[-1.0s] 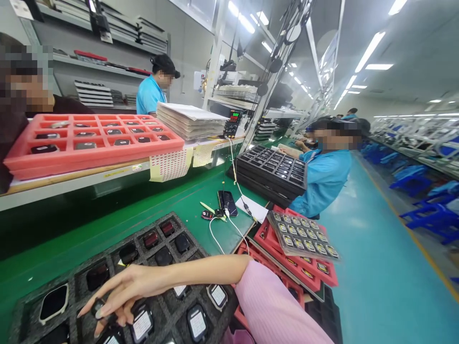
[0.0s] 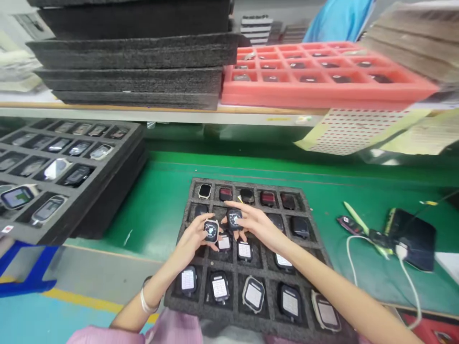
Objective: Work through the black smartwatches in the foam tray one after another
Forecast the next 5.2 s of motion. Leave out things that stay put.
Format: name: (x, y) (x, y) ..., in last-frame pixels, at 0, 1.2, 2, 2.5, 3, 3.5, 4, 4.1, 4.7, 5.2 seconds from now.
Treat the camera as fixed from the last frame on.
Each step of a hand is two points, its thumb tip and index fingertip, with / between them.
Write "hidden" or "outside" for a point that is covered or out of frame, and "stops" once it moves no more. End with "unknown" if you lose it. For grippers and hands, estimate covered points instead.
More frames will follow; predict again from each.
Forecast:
silver-framed smartwatch: (211, 230) (204, 233) (203, 236) (202, 235) (202, 233) (207, 228) (209, 230) (209, 230) (204, 226) (224, 199)
black smartwatch: (234, 219) (229, 223) (228, 228) (229, 227) (230, 226) (231, 221) (229, 222) (229, 223) (229, 220) (246, 198)
left hand: (208, 230)/(214, 215) (213, 238)/(213, 221) (210, 240)/(213, 225) (210, 238)/(211, 223) (209, 236)/(211, 220) (205, 226)/(211, 212) (208, 228)/(213, 214) (209, 228)/(213, 214) (212, 231)/(212, 214) (230, 203)/(233, 190)
right hand: (235, 219)/(224, 203) (232, 225)/(220, 211) (230, 230)/(218, 214) (230, 231)/(219, 213) (231, 230)/(220, 213) (231, 223)/(222, 208) (231, 223)/(220, 208) (231, 223)/(221, 207) (232, 221)/(221, 208) (252, 199)/(241, 184)

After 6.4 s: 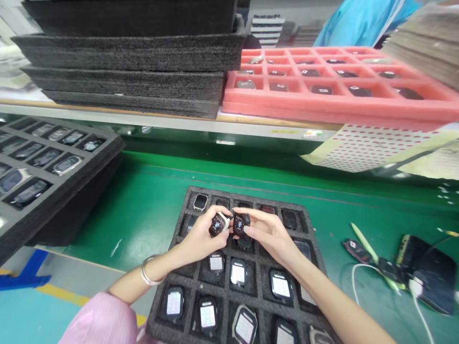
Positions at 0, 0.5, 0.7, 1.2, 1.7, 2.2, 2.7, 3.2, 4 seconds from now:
silver-framed smartwatch: (219, 224) (220, 225) (218, 225) (216, 223) (217, 216) (218, 220) (219, 221) (188, 240) (186, 252)
black smartwatch: (241, 224) (240, 225) (241, 225) (242, 225) (244, 216) (247, 219) (247, 218) (211, 231) (210, 237)
black smartwatch: (244, 243) (244, 243) (244, 243) (244, 243) (244, 243) (244, 243) (244, 243) (241, 239) (236, 235)
left hand: (228, 230)/(231, 215) (229, 232)/(231, 216) (226, 231)/(230, 215) (224, 230)/(228, 212) (218, 218)/(223, 201) (217, 220)/(225, 205) (219, 224)/(226, 207) (191, 240)/(196, 223) (196, 272)/(195, 233)
right hand: (244, 228)/(235, 207) (244, 229)/(235, 206) (244, 227)/(235, 206) (246, 228)/(237, 206) (249, 217)/(238, 199) (249, 219)/(241, 197) (244, 225)/(240, 198) (217, 245)/(210, 222) (237, 238)/(240, 228)

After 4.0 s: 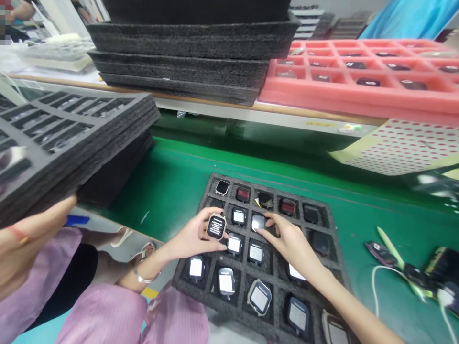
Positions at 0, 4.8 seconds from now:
silver-framed smartwatch: (216, 226) (210, 240)
black smartwatch: (216, 204) (243, 196)
left hand: (226, 243)/(223, 212) (260, 207)/(257, 188)

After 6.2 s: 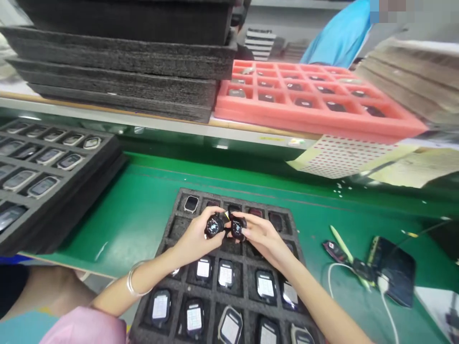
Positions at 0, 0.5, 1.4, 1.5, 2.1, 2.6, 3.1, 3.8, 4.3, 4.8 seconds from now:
black smartwatch: (214, 226) (215, 228) (214, 230) (214, 230) (212, 225) (212, 227) (218, 221) (219, 223) (212, 215) (207, 219)
black smartwatch: (238, 227) (238, 230) (237, 233) (238, 233) (240, 234) (240, 234) (238, 227) (242, 228) (235, 235) (231, 244)
left hand: (221, 233)/(225, 213) (222, 236)/(226, 218) (223, 236)/(228, 221) (222, 236)/(227, 222) (220, 230)/(224, 215) (221, 232)/(224, 215) (220, 223)/(225, 209) (221, 224)/(227, 212) (215, 217)/(218, 204) (213, 217)/(214, 206)
right hand: (241, 229)/(232, 213) (240, 234)/(232, 216) (240, 238)/(232, 221) (239, 239)/(232, 222) (242, 240)/(234, 223) (242, 238)/(235, 222) (242, 222)/(232, 210) (242, 226)/(236, 209) (232, 245)/(227, 219) (258, 239)/(252, 224)

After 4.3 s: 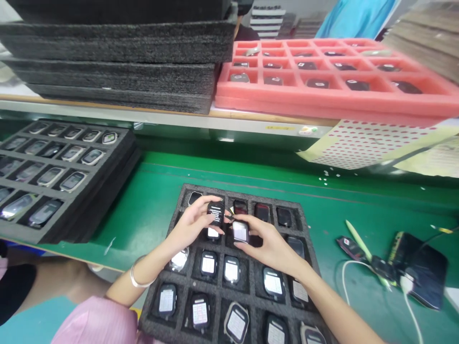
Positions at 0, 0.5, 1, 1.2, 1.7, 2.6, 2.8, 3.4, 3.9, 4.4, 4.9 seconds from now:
black smartwatch: (215, 212) (209, 216) (196, 227) (191, 229) (188, 229) stops
black smartwatch: (240, 231) (238, 243) stops
black smartwatch: hidden (266, 243) (266, 243) (266, 243) (266, 243) (254, 233) (246, 222) (239, 224) (238, 231) stops
black smartwatch: (296, 247) (296, 247) (296, 247) (296, 247) (293, 255) (292, 210) (281, 217) (271, 230) (273, 235) (270, 235) (269, 235)
left hand: (219, 214)/(222, 200) (216, 214)/(218, 202) (203, 225)/(207, 210) (202, 241)/(199, 207) (214, 242)/(214, 224) (268, 227)/(265, 227) (255, 214)/(255, 208) (248, 232)/(247, 209) (246, 240)/(252, 218) stops
right hand: (238, 242)/(232, 216) (265, 236)/(259, 220) (299, 250)/(296, 241) (294, 245)/(292, 239) (290, 258)/(290, 250) (302, 218)/(291, 193) (291, 221)/(275, 195) (283, 232)/(262, 210) (284, 241)/(267, 218) (280, 240)/(262, 217) (278, 242)/(263, 219)

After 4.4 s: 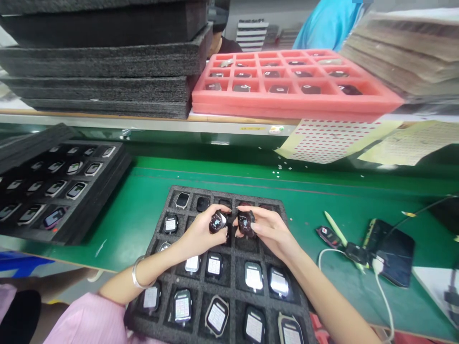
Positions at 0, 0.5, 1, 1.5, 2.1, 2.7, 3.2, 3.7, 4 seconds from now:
left hand: (225, 230)/(231, 210) (225, 229)/(230, 211) (222, 222)/(227, 205) (223, 214)/(226, 200) (221, 214)/(228, 202) (225, 225)/(229, 210) stops
right hand: (252, 224)/(238, 207) (250, 226)/(238, 208) (250, 225)/(239, 208) (248, 215)/(236, 200) (249, 215)/(242, 198) (244, 218)/(236, 200) (244, 222)/(236, 206) (244, 226)/(237, 210) (243, 227)/(237, 212)

